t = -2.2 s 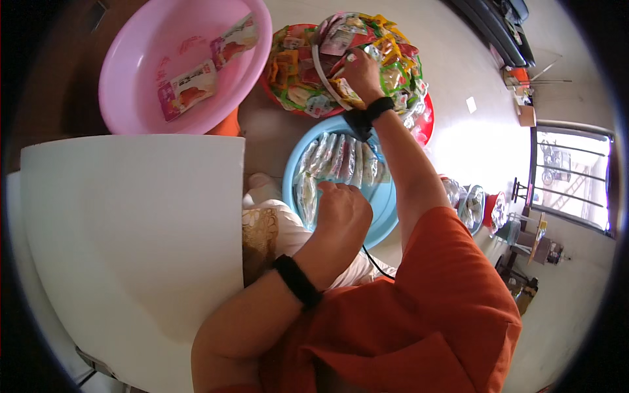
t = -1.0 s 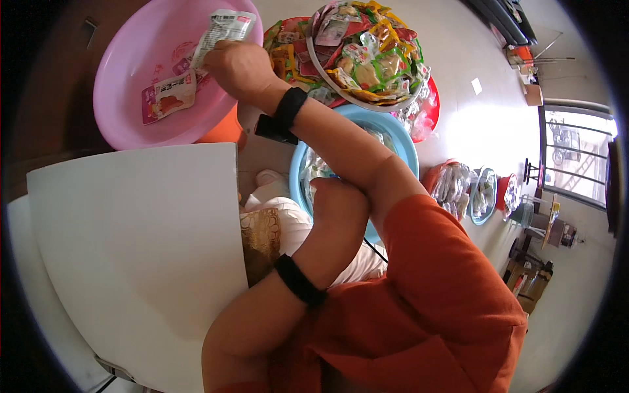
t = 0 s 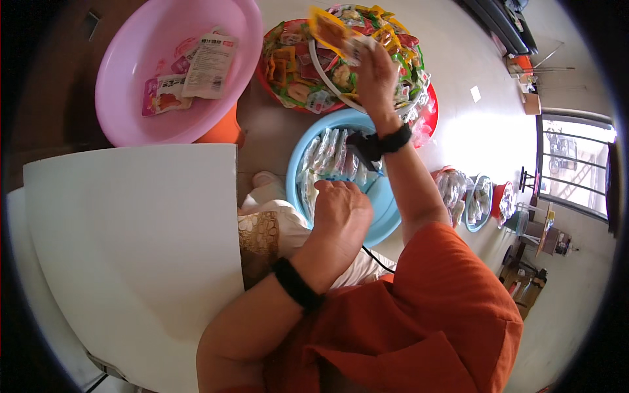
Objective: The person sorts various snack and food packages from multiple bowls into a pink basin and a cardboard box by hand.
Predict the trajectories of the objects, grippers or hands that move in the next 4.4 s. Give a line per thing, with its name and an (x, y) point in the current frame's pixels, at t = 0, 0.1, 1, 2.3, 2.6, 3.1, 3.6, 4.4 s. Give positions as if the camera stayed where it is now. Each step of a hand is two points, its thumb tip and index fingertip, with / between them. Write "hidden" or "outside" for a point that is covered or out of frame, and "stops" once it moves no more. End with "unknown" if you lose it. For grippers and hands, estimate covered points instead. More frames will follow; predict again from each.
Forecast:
yellow snack packet: (339, 37) (295, 21) (157, 84) stops
green snack packet: hidden hidden (354, 70) (202, 82) (202, 82) (202, 82) (202, 82) hidden
yellow snack packet: hidden hidden hidden (360, 97) (320, 45) (211, 60) stops
green packet of pale slices: hidden hidden hidden hidden hidden hidden (351, 68) (187, 97)
right hand: (361, 49)/(355, 44) (330, 35)/(323, 27) (357, 65)/(356, 65) (368, 98)/(367, 91) (330, 47)/(331, 41) (330, 46)/(339, 34) (351, 69)/(363, 72) (329, 67)/(326, 69)

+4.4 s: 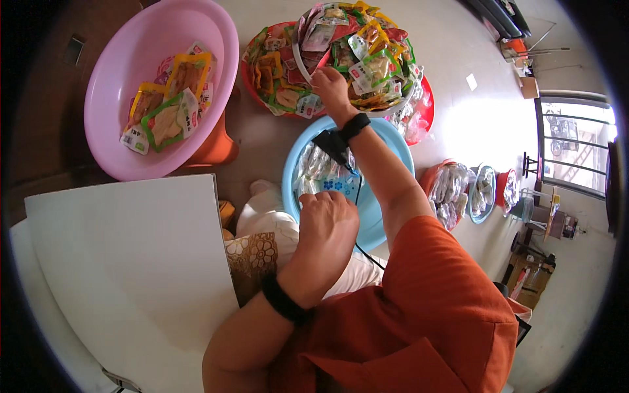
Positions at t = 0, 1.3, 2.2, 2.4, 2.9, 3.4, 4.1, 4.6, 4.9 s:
green snack packet: (330, 79) (165, 76) (165, 76) (165, 76) (165, 76) (165, 76) (165, 76) hidden hidden
green packet of pale chunks: hidden hidden (335, 72) (309, 54) (120, 132) stops
red snack packet: hidden hidden hidden hidden hidden (325, 74) (165, 88) (147, 96) (147, 96)
right hand: (315, 70)/(312, 73) (277, 76)/(272, 75) (327, 72)/(346, 66) (332, 39)/(325, 39) (305, 51)/(308, 50) (334, 72)/(329, 71) (260, 56)/(248, 48) (321, 45)/(321, 44) (323, 44)/(323, 44)

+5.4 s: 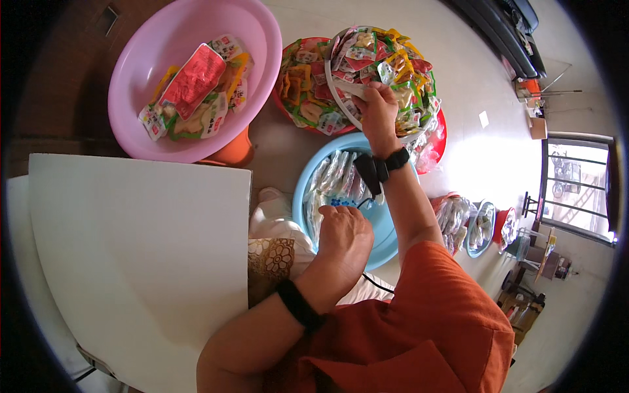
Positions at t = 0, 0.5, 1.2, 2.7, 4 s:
white-backed snack packet: (350, 88) (234, 67) (234, 67) hidden hidden
white-backed snack packet: hidden hidden (362, 55) (215, 68) (215, 68)
small white-backed snack packet: hidden hidden hidden (330, 74) (169, 79)
red snack packet: hidden hidden hidden (361, 56) (349, 72)
right hand: (366, 86)/(369, 83) (318, 47)/(317, 39) (356, 65)/(359, 63) (323, 67)/(328, 67) (340, 75)/(342, 75)

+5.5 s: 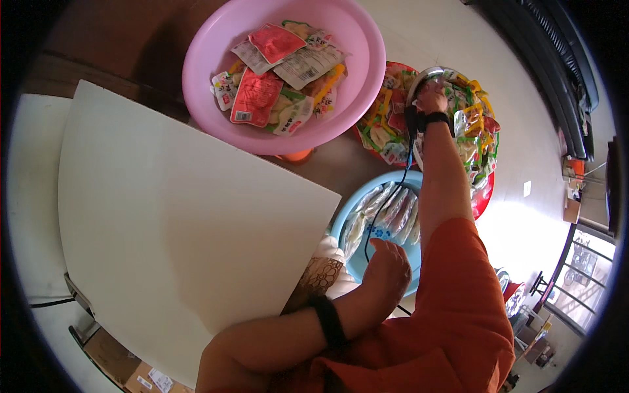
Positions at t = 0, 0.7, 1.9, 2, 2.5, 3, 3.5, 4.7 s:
pink snack packets: (429, 90) (343, 14) (272, 32) stops
green packet of pale chunks: hidden hidden (391, 57) (372, 59) (324, 70) stops
large green snack packet: (470, 156) (470, 156) (470, 156) (470, 156) (467, 155) (468, 149) (342, 90) (332, 120)
left hand: (396, 269)/(393, 255) (388, 268)/(390, 260) (382, 263)/(383, 260) (381, 262)/(382, 259) (382, 268)/(385, 260) (388, 266)/(391, 257) (384, 262)/(386, 258) (383, 263)/(385, 262)
right hand: (423, 91)/(431, 86) (403, 45)/(384, 37) (428, 104)/(414, 88) (406, 103)/(393, 88) (453, 150)/(464, 143) (472, 152)/(480, 149) (411, 115)/(402, 102) (402, 92)/(398, 77)

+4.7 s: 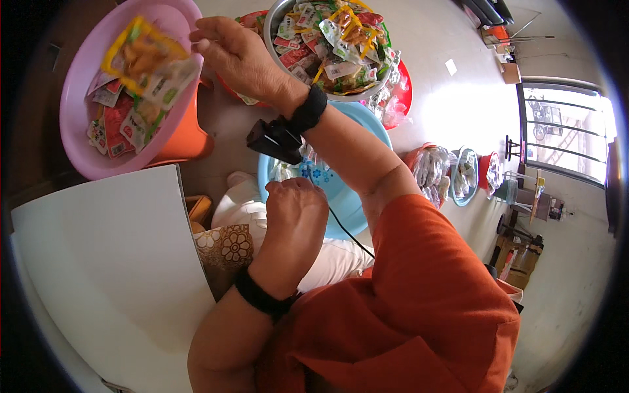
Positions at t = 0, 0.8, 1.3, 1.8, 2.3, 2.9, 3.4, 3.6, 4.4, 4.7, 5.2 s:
yellow snack packet: (149, 61) (125, 117) stops
green snack packet: hidden (343, 77) (123, 52) stops
yellow chicken feet packet: hidden hidden hidden (355, 85) (326, 69) (148, 77) stops
yellow snack packet: hidden hidden hidden hidden hidden hidden (347, 35) (299, 9) (98, 113) stops
yellow snack packet: hidden hidden hidden hidden hidden hidden hidden hidden (332, 23) (331, 19) (139, 46)
left hand: (304, 203)/(307, 201) (315, 200)/(312, 195) (309, 202)/(310, 200) (309, 199)/(309, 197) (310, 198)/(311, 196) (309, 200)/(309, 191) (312, 201)/(310, 193) (316, 198)/(314, 191) (311, 203)/(311, 194) (313, 203)/(311, 192) (305, 202)/(305, 195)
right hand: (213, 41)/(207, 31) (352, 69)/(351, 68) (242, 54)/(242, 38) (354, 92)/(349, 86) (340, 66)/(339, 67) (314, 40)/(325, 26) (352, 42)/(352, 41) (331, 18)/(328, 10) (320, 49)/(321, 32) (331, 33)/(346, 21) (222, 19)/outside

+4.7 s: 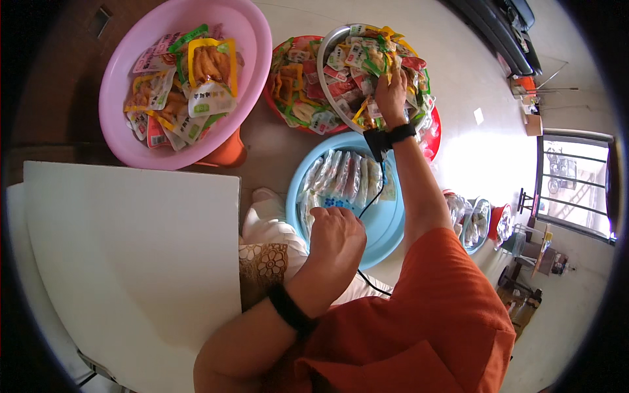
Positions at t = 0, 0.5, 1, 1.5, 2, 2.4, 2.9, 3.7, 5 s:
yellow snack packet: (383, 61) (200, 44) (146, 75) stops
green packet of pale chunks: hidden hidden hidden (339, 72) (339, 72) (341, 66) outside (181, 35) (181, 35)
right hand: (379, 73)/(393, 64) (289, 41)/(301, 16) (371, 81)/(370, 61) (366, 82)/(367, 68) (348, 73)/(360, 62) (346, 77)/(346, 79) outside (377, 67)/(381, 55) (386, 64)/(387, 55)

